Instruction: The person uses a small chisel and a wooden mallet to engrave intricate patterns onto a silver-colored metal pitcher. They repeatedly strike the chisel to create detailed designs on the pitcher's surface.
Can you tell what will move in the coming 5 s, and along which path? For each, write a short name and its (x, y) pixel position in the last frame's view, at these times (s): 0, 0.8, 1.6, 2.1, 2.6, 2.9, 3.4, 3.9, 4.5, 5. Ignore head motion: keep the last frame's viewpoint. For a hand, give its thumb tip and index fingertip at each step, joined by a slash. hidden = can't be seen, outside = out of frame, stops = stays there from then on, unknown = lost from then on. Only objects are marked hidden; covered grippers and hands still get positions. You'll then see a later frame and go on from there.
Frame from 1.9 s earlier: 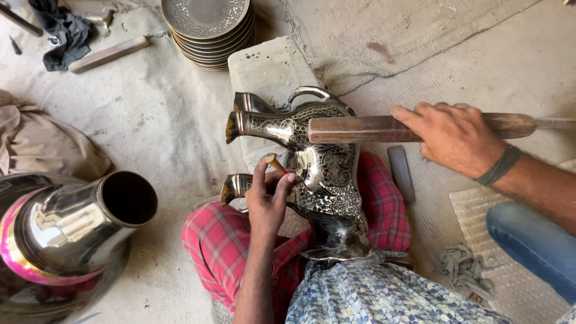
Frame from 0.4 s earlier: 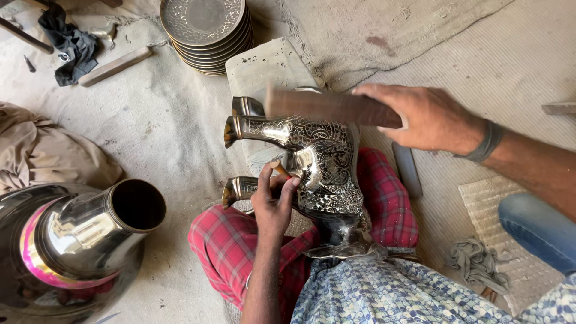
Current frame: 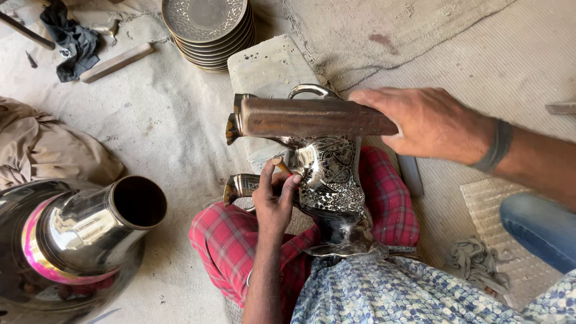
wooden bar mallet: (342, 119) (361, 121) (382, 153) (360, 133) (380, 152) (400, 156) (393, 120) (396, 163) (387, 117) (394, 152)
small orange chisel: (284, 169) (289, 180) (293, 182) (295, 183) (294, 184) (294, 184) (298, 189) stops
left hand: (296, 178)/(278, 159) (300, 185)/(283, 167) (300, 185)/(290, 177) (304, 190)/(292, 174) (303, 191)/(295, 178) (299, 190)/(293, 181) (305, 196)/(295, 179) (303, 196)/(298, 181) (306, 198)/(298, 175) (305, 197)/(299, 174)
right hand: (383, 126)/(352, 98) (385, 144)/(364, 105) (407, 145)/(378, 127) (398, 157)/(374, 117) (397, 147)/(374, 127) (408, 156)/(386, 132) (395, 162)/(390, 133) (401, 167)/(382, 145) (403, 160)/(388, 131) (400, 157)/(389, 128)

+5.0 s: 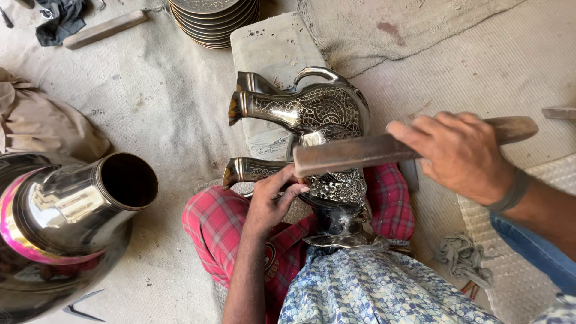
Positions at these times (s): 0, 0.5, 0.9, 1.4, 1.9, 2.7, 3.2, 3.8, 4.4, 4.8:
wooden bar mallet: (400, 146) (385, 152) (387, 160) (400, 171) (394, 138) (387, 169) (387, 153) (407, 174) (376, 182) (418, 164)
small orange chisel: (302, 179) (301, 180) (298, 182) (300, 179) (302, 176) (304, 177) (305, 177) (313, 175) (321, 174) (321, 172)
left hand: (306, 188)/(301, 163) (304, 189)/(301, 166) (301, 191)/(299, 168) (296, 191)/(294, 172) (308, 187)/(301, 170) (303, 184)/(298, 163) (310, 190)/(304, 167) (308, 190)/(305, 168) (327, 184)/(317, 160) (325, 183)/(319, 159)
right hand: (406, 151)/(398, 120) (403, 158)/(395, 128) (407, 163)/(396, 136) (412, 175)/(403, 146) (403, 170)/(404, 144) (410, 176)/(399, 143) (408, 172)/(402, 137) (414, 179)/(407, 152) (389, 209)/(396, 175) (417, 171)/(414, 138)

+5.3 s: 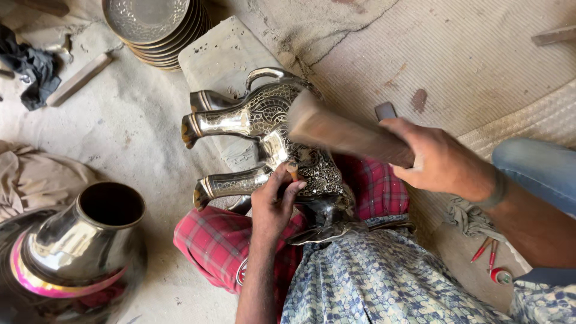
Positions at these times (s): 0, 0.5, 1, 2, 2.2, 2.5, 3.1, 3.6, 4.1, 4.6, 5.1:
wooden bar mallet: (364, 140) (368, 150) (365, 154) (370, 132) (371, 151) (374, 159) (363, 145) (372, 160) (364, 146) (376, 161) (369, 148)
left hand: (302, 185)/(290, 168) (300, 188)/(287, 169) (301, 190)/(290, 173) (298, 192)/(287, 172) (298, 193)/(289, 171) (297, 191)/(289, 170) (297, 190)/(284, 170) (295, 191)/(283, 171) (295, 193)/(283, 169) (292, 194)/(283, 171) (299, 188)/(287, 163)
right hand: (388, 159)/(374, 136) (400, 168)/(384, 130) (384, 158)/(362, 132) (389, 158)/(382, 130) (386, 157)/(372, 128) (400, 161)/(379, 138) (390, 149)/(374, 136) (399, 164)/(377, 136) (389, 162)/(373, 126) (391, 171)/(375, 141) (395, 167)/(381, 130)

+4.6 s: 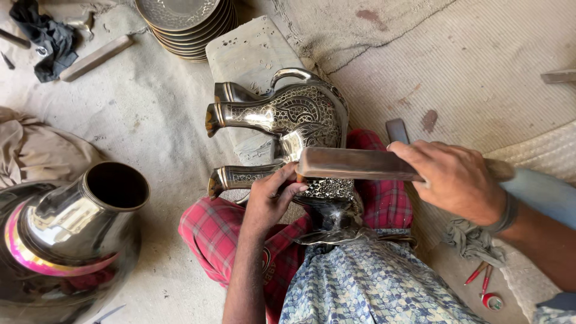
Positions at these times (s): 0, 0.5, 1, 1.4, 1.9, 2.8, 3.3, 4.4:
wooden bar mallet: (392, 166) (381, 155) (391, 135) (382, 156) (387, 149) (381, 156) (392, 156) (389, 136)
small orange chisel: (301, 176) (307, 169) (310, 169) (311, 169) (311, 169) (303, 169) (306, 170) (290, 174)
left hand: (304, 187)/(298, 164) (311, 183)/(304, 156) (314, 183)/(311, 156) (313, 184)/(310, 156) (312, 184)/(312, 157) (305, 183)/(299, 157) (307, 186)/(302, 159) (300, 178)/(288, 160)
right hand: (403, 178)/(394, 146) (403, 177)/(396, 138) (407, 168)/(397, 136) (406, 173)/(400, 139) (408, 172)/(408, 137) (403, 176)/(395, 137) (405, 170)/(399, 133) (391, 142)/(371, 116)

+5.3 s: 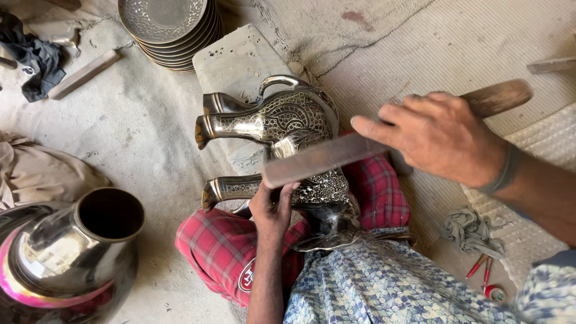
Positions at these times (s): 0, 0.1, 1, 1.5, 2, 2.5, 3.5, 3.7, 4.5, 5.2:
wooden bar mallet: (383, 138) (353, 137) (365, 169) (386, 163) (386, 155) (372, 154) (355, 139) (359, 148) (364, 139) (370, 158)
small orange chisel: (284, 178) (284, 178) (299, 177) (302, 178) (290, 179) (289, 182) (289, 181) (290, 180) (290, 182) (293, 183)
left hand: (293, 182)/(282, 173) (293, 184)/(280, 171) (305, 188)/(300, 168) (305, 188)/(300, 164) (297, 186)/(286, 170) (300, 188)/(290, 173) (300, 188)/(285, 174) (301, 188)/(287, 176) (301, 186)/(288, 174) (293, 189)/(284, 181)
right hand: (383, 145)/(362, 115) (380, 140)/(361, 118) (384, 190)/(376, 154) (399, 173)/(394, 146) (402, 166)/(383, 134) (393, 155)/(376, 129) (395, 138)/(366, 118) (394, 142)/(375, 126) (391, 156)/(372, 119) (400, 153)/(379, 135)

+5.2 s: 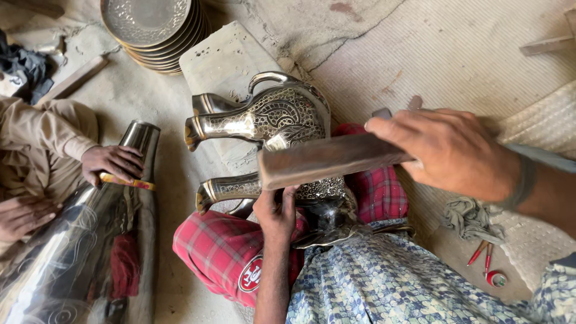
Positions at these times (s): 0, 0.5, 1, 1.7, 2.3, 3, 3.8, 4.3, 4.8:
wooden bar mallet: (364, 151) (394, 138) (367, 151) (395, 142) (377, 143) (397, 155) (388, 160) (367, 163) (377, 168)
small orange chisel: (291, 182) (294, 182) (292, 181) (290, 180) (292, 180) (292, 179) (280, 182) (272, 183) (308, 172)
left hand: (292, 187)/(282, 180) (304, 184)/(294, 176) (302, 184)/(288, 171) (299, 187)/(283, 172) (299, 188)/(289, 170) (296, 189)/(285, 170) (305, 195)/(294, 177) (286, 187)/(270, 175) (307, 189)/(311, 162)
right hand: (395, 143)/(372, 127) (409, 135)/(384, 114) (403, 142)/(380, 126) (407, 145)/(385, 118) (386, 144)/(368, 122) (406, 157)/(386, 131) (398, 152)/(382, 139) (392, 180)/(378, 143) (392, 193)/(396, 159)

